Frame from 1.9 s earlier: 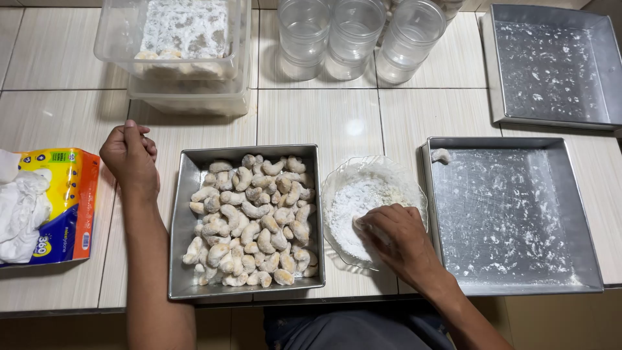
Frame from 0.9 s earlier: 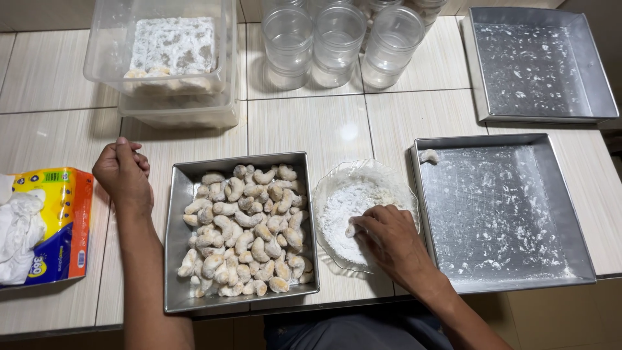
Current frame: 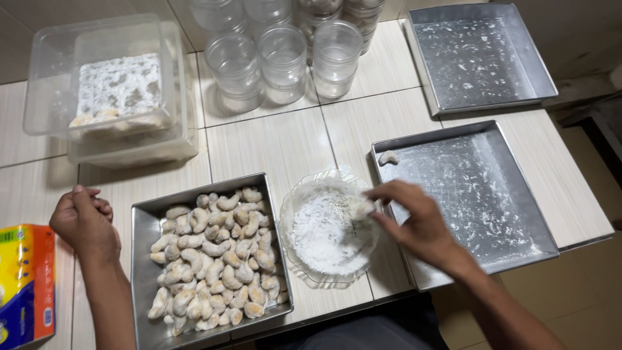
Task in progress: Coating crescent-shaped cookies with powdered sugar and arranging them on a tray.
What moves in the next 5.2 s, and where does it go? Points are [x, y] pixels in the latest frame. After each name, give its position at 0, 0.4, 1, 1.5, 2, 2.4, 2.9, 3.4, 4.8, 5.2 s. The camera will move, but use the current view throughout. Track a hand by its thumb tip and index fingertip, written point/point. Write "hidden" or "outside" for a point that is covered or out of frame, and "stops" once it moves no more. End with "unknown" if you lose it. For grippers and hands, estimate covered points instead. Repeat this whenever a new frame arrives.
crescent-shaped cookie: [363, 207] [421, 149] [407, 154] stops
crescent-shaped cookie: hidden hidden hidden hidden hidden hidden [238, 226] [301, 218] [315, 247] [317, 250]
right hand: [369, 219]/[365, 197] [423, 155]/[426, 143] [413, 157]/[410, 145] [412, 158]/[411, 145] [365, 212]/[374, 212] [281, 252]/[273, 249] [254, 238]/[253, 233] [300, 229]/[298, 218] [318, 255]/[313, 248] [322, 255]/[317, 250]

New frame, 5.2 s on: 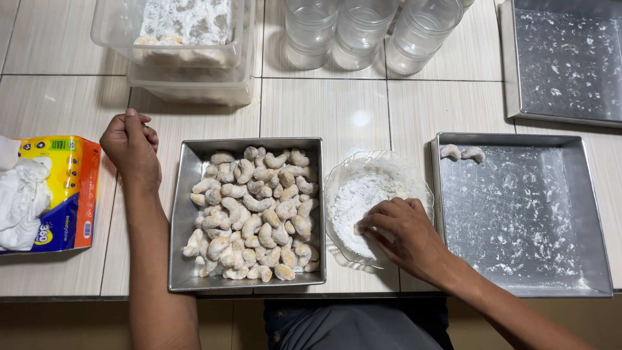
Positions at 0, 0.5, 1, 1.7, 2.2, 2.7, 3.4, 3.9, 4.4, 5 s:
crescent-shaped cookie: [359, 228] [359, 231] [357, 226] [357, 226] [359, 227] [361, 227] [365, 225] [366, 223] [490, 159] [494, 153]
right hand: [363, 234]/[359, 228] [367, 239]/[362, 228] [368, 237]/[360, 224] [364, 236]/[360, 226] [369, 236]/[359, 225] [371, 241]/[364, 223] [366, 234]/[369, 223] [379, 225]/[371, 214] [495, 171]/[500, 151] [500, 156]/[504, 145]

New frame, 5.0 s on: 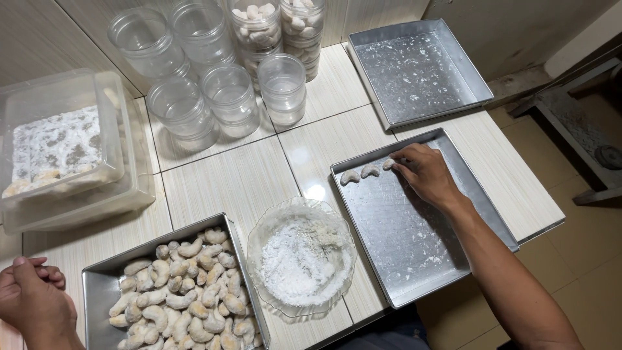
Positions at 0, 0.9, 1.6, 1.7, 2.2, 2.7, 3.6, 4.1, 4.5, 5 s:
crescent-shaped cookie: hidden hidden hidden hidden [208, 264] [198, 275] [281, 262] [281, 270] [281, 281] [284, 287]
left hand: [24, 262]/[39, 266] [22, 261]/[41, 268] [27, 258]/[47, 259] [25, 258]/[47, 259] [23, 256]/[49, 258] [26, 255]/[49, 255] [28, 257]/[52, 257] [27, 257]/[51, 260] stops
right hand: [393, 167]/[391, 156] [391, 165]/[390, 157] [314, 269]/[309, 264] [309, 278]/[297, 281] [219, 269]/[212, 260] [208, 282]/[199, 266] [295, 268]/[279, 261] [291, 275]/[283, 272] [293, 283]/[289, 282] [297, 292]/[288, 287]

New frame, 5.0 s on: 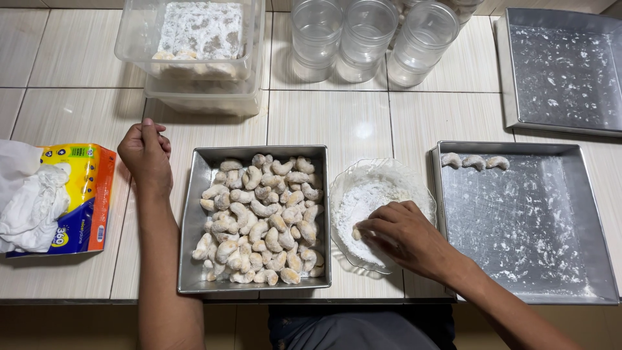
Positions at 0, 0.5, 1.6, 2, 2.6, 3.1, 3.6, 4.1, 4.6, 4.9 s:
crescent-shaped cookie: [357, 232] [357, 232] [362, 230] [361, 231] [363, 234] [362, 229] [362, 229] [369, 232] [374, 227] [392, 221]
right hand: [368, 241]/[360, 234] [373, 235]/[364, 230] [368, 234]/[365, 230] [374, 240]/[369, 239] [374, 244]/[368, 240] [379, 238]/[366, 230] [373, 238]/[367, 229] [374, 234]/[372, 232] [378, 232]/[373, 222] [395, 229]/[394, 214]

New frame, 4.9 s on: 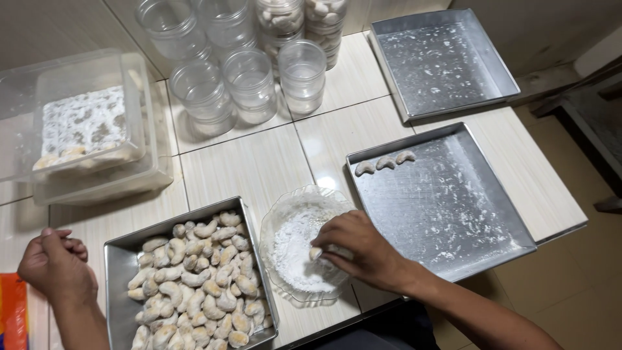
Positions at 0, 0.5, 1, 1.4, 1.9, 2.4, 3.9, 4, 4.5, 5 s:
crescent-shaped cookie: [316, 252] [435, 149] [424, 153] stops
crescent-shaped cookie: hidden hidden hidden hidden hidden hidden [286, 245] [302, 250] [306, 261] [309, 249]
left hand: [51, 230]/[67, 239] [47, 235]/[63, 239] [46, 235]/[65, 240] [44, 235]/[64, 240] [49, 237]/[66, 241] [48, 232]/[70, 233] [54, 226]/[75, 228] [52, 227]/[73, 232] stops
right hand: [323, 257]/[315, 245] [436, 157]/[439, 149] [428, 159]/[426, 148] [429, 160]/[427, 146] [434, 157]/[432, 146] [302, 267]/[295, 262] [294, 244]/[286, 236] [317, 254]/[303, 247] [314, 273]/[306, 260] [319, 253]/[309, 245]

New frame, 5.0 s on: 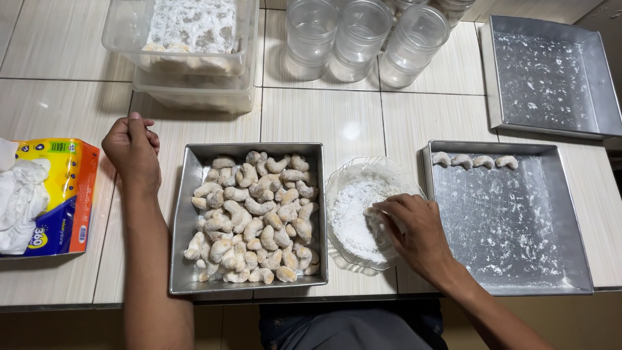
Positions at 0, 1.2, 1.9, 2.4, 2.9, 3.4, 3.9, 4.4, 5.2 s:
crescent-shaped cookie: [371, 213] [356, 227] [358, 232] [358, 232] [358, 231] [361, 229] [365, 225] [360, 234] [359, 228]
right hand: [380, 221]/[373, 210] [363, 232]/[362, 228] [368, 244]/[363, 229] [368, 244]/[363, 230] [369, 244]/[364, 232] [366, 238]/[368, 230] [373, 237]/[371, 225] [372, 243]/[367, 231] [372, 236]/[366, 223]

